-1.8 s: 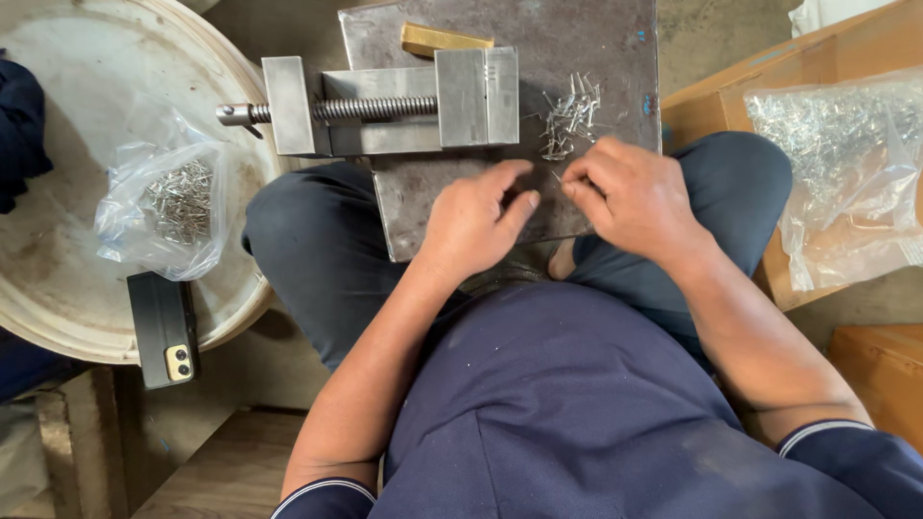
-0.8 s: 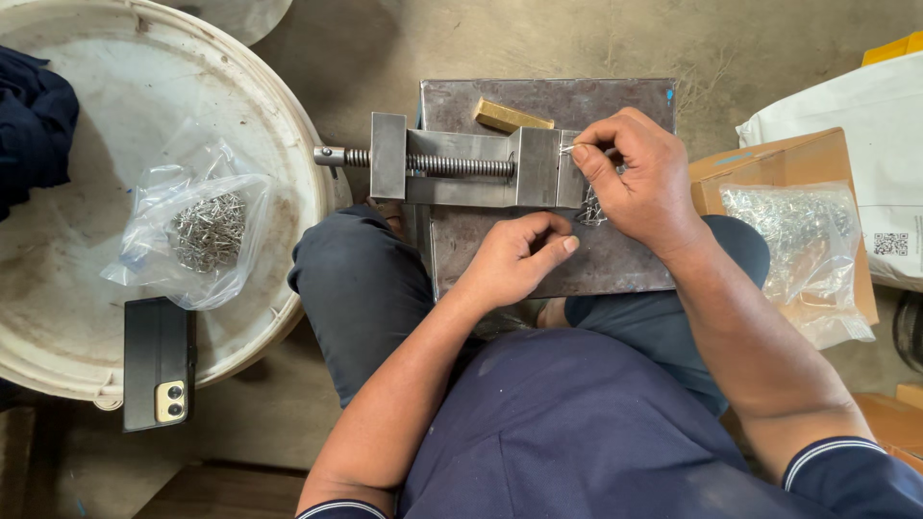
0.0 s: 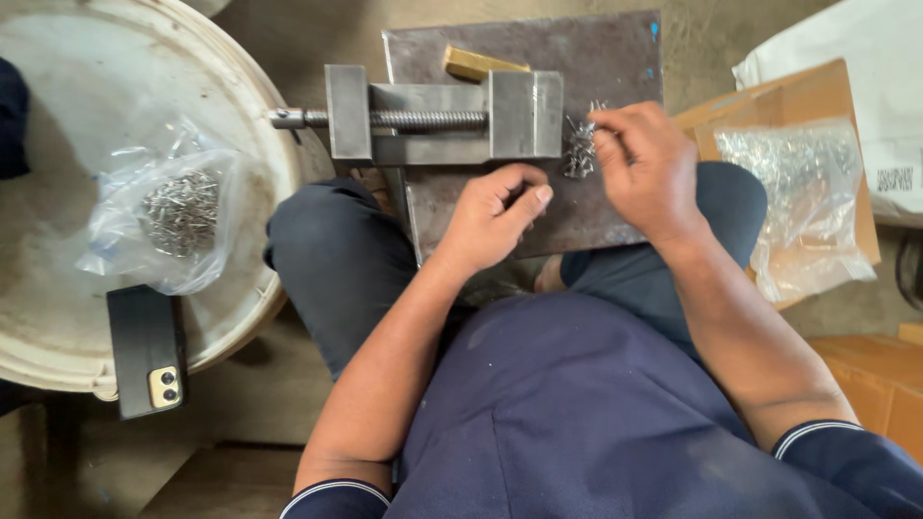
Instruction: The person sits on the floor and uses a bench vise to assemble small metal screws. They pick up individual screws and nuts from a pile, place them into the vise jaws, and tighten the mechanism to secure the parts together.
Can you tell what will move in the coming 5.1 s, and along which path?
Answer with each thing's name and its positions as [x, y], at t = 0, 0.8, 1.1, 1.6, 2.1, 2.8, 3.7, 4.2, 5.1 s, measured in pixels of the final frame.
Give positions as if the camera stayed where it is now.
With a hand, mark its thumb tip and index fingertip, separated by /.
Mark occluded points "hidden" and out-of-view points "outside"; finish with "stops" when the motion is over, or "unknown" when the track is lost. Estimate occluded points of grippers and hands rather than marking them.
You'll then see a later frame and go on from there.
small metal pin: hidden [587, 176] [564, 195] [570, 163] [553, 99] [548, 100] hidden hidden hidden
small metal pin: hidden hidden hidden hidden hidden hidden hidden [582, 156] [561, 192]
left hand: [546, 193]/[548, 191] [566, 200]/[556, 165] [560, 194]/[560, 212] [546, 186]/[561, 210] [561, 197]/[562, 201] [552, 191]/[556, 192] [546, 192]/[546, 197] [551, 196]/[549, 201] [556, 200]/[567, 206]
right hand: [598, 131]/[595, 115] [592, 176]/[595, 148] [580, 197]/[580, 168] [584, 161]/[589, 154] [565, 101]/[567, 95] [590, 105]/[584, 84] [602, 150]/[602, 144] [588, 162]/[592, 159] [572, 196]/[569, 193]

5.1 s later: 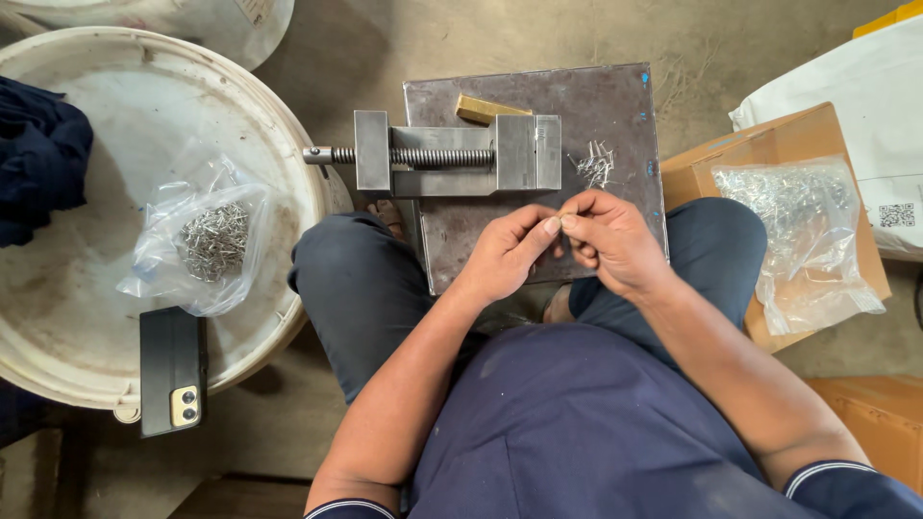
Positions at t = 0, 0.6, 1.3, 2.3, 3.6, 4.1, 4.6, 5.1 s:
vise screw handle: [319, 156] [319, 156] [339, 142] [318, 147] stops
small metal pin: [560, 218] [551, 215] [563, 247] [555, 152] [542, 133] hidden hidden hidden
small metal pin: hidden hidden hidden hidden hidden [562, 183] [553, 226] [552, 137]
left hand: [554, 223]/[564, 230] [541, 217]/[544, 237] [341, 128]/[344, 113] [532, 243]/[526, 239] [545, 231]/[539, 221] [550, 227]/[541, 214] [550, 233]/[544, 234] [550, 231]/[545, 222]
right hand: [570, 222]/[567, 219] [560, 216]/[561, 201] [579, 244]/[575, 244] [568, 153]/[573, 154] [573, 170]/[578, 170] [563, 187]/[571, 181] [565, 224]/[564, 219] [559, 134]/[567, 130]

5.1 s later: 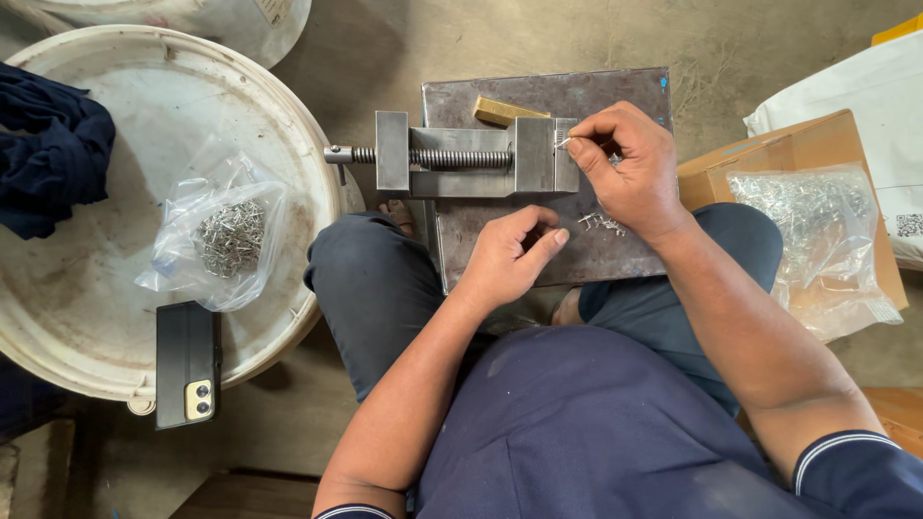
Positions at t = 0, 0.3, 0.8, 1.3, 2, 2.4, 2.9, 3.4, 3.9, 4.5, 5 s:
small metal pin: hidden hidden hidden hidden [582, 208] [570, 221] [562, 229] [560, 229] [561, 238] [557, 155] [554, 152]
left hand: [561, 236]/[556, 227] [566, 237]/[557, 227] [556, 239]/[551, 228] [557, 236]/[548, 225] [555, 237]/[547, 224] [563, 241]/[551, 213] [562, 240]/[560, 241] [565, 237]/[561, 241] [564, 249]/[544, 257] stops
right hand: [571, 141]/[578, 136] [571, 139]/[577, 134] [618, 184]/[620, 176] [612, 227]/[620, 221] [586, 208]/[592, 202] [576, 213]/[584, 211] [575, 223]/[572, 224] [575, 225]/[573, 225] [570, 235]/[573, 235] [565, 153]/[574, 152] [587, 168]/[584, 155]

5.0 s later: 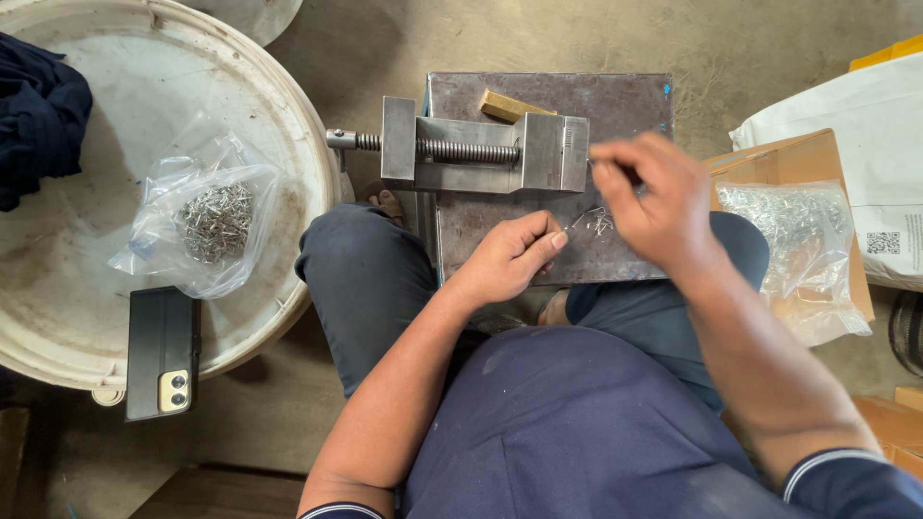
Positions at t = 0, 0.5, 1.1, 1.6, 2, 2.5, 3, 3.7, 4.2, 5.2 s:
small metal pin: [565, 229] [565, 226] [563, 146] [561, 145] hidden hidden hidden hidden hidden hidden
small metal pin: hidden hidden hidden hidden [568, 222] [566, 224] [568, 144] [568, 142] [571, 139] [613, 208]
left hand: [564, 238]/[553, 254] [555, 226]/[557, 240] [563, 234]/[562, 222] [554, 226]/[552, 219] [554, 228]/[554, 219] [556, 220]/[558, 240] [561, 226]/[564, 225] [569, 234]/[567, 228] [573, 242]/[571, 231] [565, 238]/[562, 231]
right hand: [600, 164]/[598, 150] [579, 222]/[578, 216] [570, 144]/[574, 137] [580, 225]/[583, 218] [572, 228]/[576, 223] [575, 227]/[570, 223] [578, 146]/[584, 145] [577, 139]/[581, 135] [579, 132]/[584, 130] [627, 216]/[627, 207]

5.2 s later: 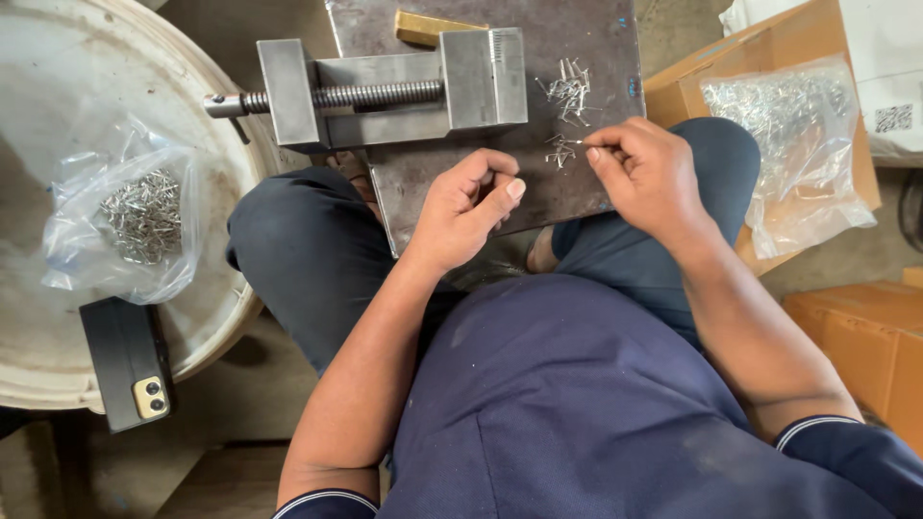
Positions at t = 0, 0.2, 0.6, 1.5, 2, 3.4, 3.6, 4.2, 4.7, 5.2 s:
small metal pin: [575, 141] [585, 143] [569, 149] [576, 153] [571, 152] [513, 78] [511, 80] [497, 83] hidden hidden
small metal pin: hidden hidden hidden hidden hidden hidden hidden hidden [554, 154] [532, 166]
left hand: [520, 187]/[518, 178] [463, 187]/[456, 180] [220, 102]/[200, 67] [227, 89]/[248, 78] [218, 90]/[223, 69] [494, 174]/[500, 194] [496, 175]/[501, 192] [497, 184]/[493, 192] [500, 185]/[497, 190] [540, 208]/[529, 195]
right hand: [592, 149]/[591, 138] [602, 150]/[602, 136] [589, 148]/[593, 148] [597, 155]/[602, 152] [594, 159]/[599, 156] [516, 77]/[521, 71] [514, 80]/[514, 69] [584, 165]/[585, 151] [562, 159]/[567, 154] [543, 170]/[542, 163]

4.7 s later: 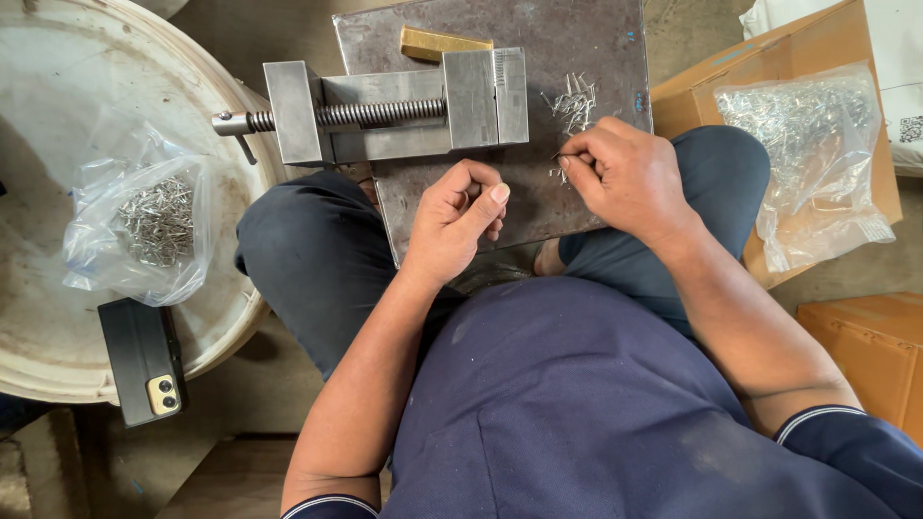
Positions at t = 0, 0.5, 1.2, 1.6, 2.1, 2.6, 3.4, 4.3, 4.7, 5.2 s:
small metal pin: [557, 156] [534, 169] [531, 186] [530, 143] [505, 88] [508, 99] hidden hidden hidden hidden
small metal pin: hidden hidden hidden hidden hidden hidden [566, 178] [529, 191] [530, 117] [508, 93]
left hand: [500, 189]/[497, 194] [540, 212]/[530, 199] [527, 202]/[530, 201] [530, 205]/[523, 184] [532, 207]/[526, 193] [528, 200]/[522, 186] [523, 201]/[519, 189] [516, 197]/[517, 214] [510, 189]/[517, 188] [524, 199]/[526, 190]
right hand: [564, 161]/[569, 157] [544, 173]/[543, 166] [548, 178]/[548, 172] [547, 141]/[549, 137] [517, 82]/[519, 77] [546, 104]/[546, 88] [570, 186]/[576, 175] [547, 188]/[543, 183] [548, 119]/[554, 110] [520, 89]/[525, 80]

